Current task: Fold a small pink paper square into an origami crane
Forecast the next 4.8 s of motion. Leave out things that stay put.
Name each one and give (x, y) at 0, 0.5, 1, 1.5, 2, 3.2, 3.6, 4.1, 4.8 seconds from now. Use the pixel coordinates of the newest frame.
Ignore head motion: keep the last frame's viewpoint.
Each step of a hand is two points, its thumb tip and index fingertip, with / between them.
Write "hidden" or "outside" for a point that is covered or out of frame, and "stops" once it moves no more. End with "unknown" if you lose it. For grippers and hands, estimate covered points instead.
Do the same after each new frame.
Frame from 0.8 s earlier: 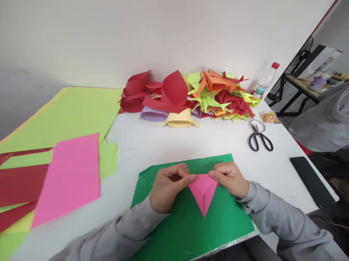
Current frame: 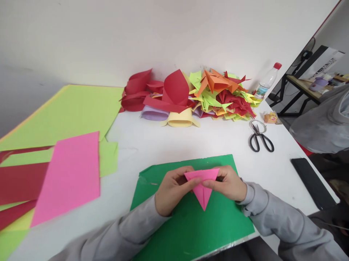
folded pink origami paper: (203, 186) (203, 184) (204, 182) (205, 171) (205, 177) (205, 176) (202, 172) (204, 172) (200, 163)
left hand: (203, 179)/(196, 186) (210, 188)/(210, 192) (210, 189)/(211, 180) (205, 180)/(205, 169) (209, 189)/(203, 162) (205, 185)/(205, 163) (205, 184)/(202, 161) (203, 183)/(205, 166) (196, 173)/(194, 156)
right hand: (203, 184)/(199, 185) (204, 179)/(207, 190) (211, 167)/(209, 169) (215, 161)/(215, 169) (215, 164)/(215, 173) (214, 165)/(208, 162) (212, 169)/(203, 165) (211, 173)/(213, 167) (214, 173)/(214, 174)

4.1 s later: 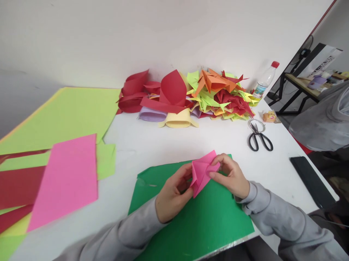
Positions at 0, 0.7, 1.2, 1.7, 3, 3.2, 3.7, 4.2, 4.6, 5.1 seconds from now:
folded pink origami paper: (202, 173) (198, 164) (201, 178) (213, 183) (203, 179) (202, 181) (204, 188) (205, 198) (199, 187) (199, 174)
left hand: (201, 184)/(203, 166) (194, 174)/(192, 157) (192, 190)/(205, 172) (193, 191)/(210, 179) (186, 184)/(192, 184) (188, 180)/(193, 179) (195, 187)/(192, 191) (195, 189)/(192, 191) (190, 182)/(185, 180) (192, 177)/(191, 170)
right hand: (209, 173)/(211, 168) (212, 173)/(212, 175) (212, 170)/(220, 168) (210, 175)/(214, 175) (213, 170)/(210, 165) (213, 173)/(205, 166) (213, 195)/(202, 183) (224, 175)/(201, 181) (221, 179)/(208, 171) (210, 175)/(211, 178)

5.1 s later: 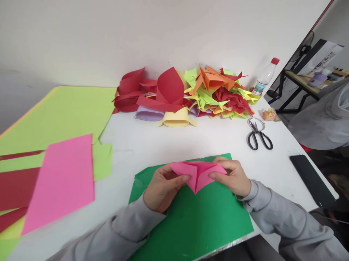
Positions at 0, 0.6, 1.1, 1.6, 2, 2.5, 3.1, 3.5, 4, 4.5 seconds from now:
folded pink origami paper: (197, 175) (201, 173) (201, 178) (200, 174) (204, 172) (204, 173) (201, 166) (206, 175) (205, 182) (207, 171)
left hand: (190, 177)/(189, 170) (195, 175)/(192, 174) (190, 168)/(189, 173) (185, 163)/(186, 169) (186, 167)/(193, 171) (196, 177)/(193, 174) (193, 175)/(194, 163) (197, 184)/(198, 161) (197, 190)/(197, 157) (201, 190)/(202, 174)
right hand: (209, 175)/(210, 178) (211, 167)/(216, 171) (208, 170)/(213, 175) (209, 170)/(208, 169) (210, 168)/(209, 166) (211, 164)/(212, 155) (211, 171)/(215, 147) (213, 161)/(214, 154) (213, 165)/(212, 165) (213, 157)/(212, 154)

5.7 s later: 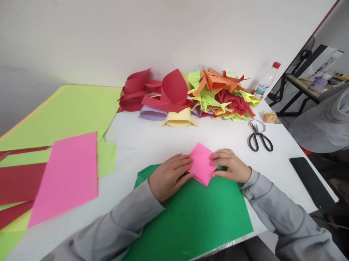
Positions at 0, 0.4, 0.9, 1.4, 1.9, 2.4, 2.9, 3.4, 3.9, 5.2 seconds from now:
folded pink origami paper: (202, 164) (202, 164) (201, 164) (201, 167) (202, 165) (202, 162) (201, 169) (202, 169) (201, 170) (195, 172)
left hand: (192, 174)/(195, 165) (193, 174)/(195, 165) (194, 172)/(192, 172) (194, 173)/(195, 173) (188, 171)/(193, 169) (189, 170)/(194, 168) (194, 180)/(200, 159) (187, 175)/(200, 161) (183, 173)/(198, 159) (184, 160)/(191, 161)
right hand: (210, 178)/(209, 167) (211, 178)/(210, 167) (210, 173)/(209, 171) (209, 171)/(209, 173) (211, 171)/(212, 151) (210, 176)/(201, 176) (204, 177)/(204, 179) (204, 178)/(200, 177) (202, 179)/(207, 173) (189, 195)/(192, 161)

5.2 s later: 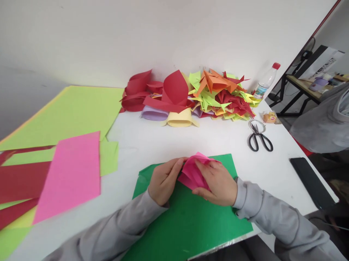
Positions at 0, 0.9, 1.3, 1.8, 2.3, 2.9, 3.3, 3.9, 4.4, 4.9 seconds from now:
folded pink origami paper: (195, 172) (198, 171) (200, 170) (199, 170) (200, 170) (203, 168) (201, 169) (204, 167) (204, 170) (202, 170)
left hand: (184, 159)/(192, 161) (182, 169)/(187, 166) (184, 175)/(191, 164) (187, 177)/(193, 160) (189, 174)/(192, 158) (190, 173)/(195, 158) (190, 176)/(194, 162) (194, 183)/(201, 167) (195, 185)/(202, 170) (195, 184)/(201, 171)
right hand: (189, 194)/(193, 161) (192, 191)/(195, 168) (191, 200)/(192, 168) (191, 203)/(191, 166) (192, 205)/(191, 167) (191, 201)/(192, 165) (192, 196)/(194, 170) (193, 198)/(196, 177) (199, 186)/(202, 185) (201, 182)/(202, 181)

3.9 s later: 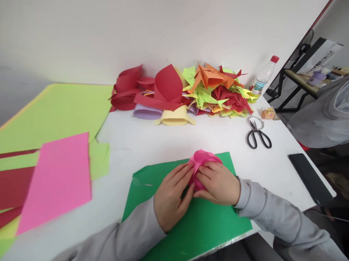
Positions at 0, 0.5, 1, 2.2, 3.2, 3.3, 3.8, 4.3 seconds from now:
left hand: (191, 184)/(198, 167) (193, 186)/(200, 170) (193, 184)/(199, 171) (194, 161)/(192, 162) (194, 161)/(194, 164) (194, 161)/(194, 164) (189, 164)/(192, 162) (193, 161)/(194, 164)
right hand: (190, 198)/(194, 177) (196, 187)/(200, 185) (198, 183)/(200, 181) (195, 188)/(199, 172) stops

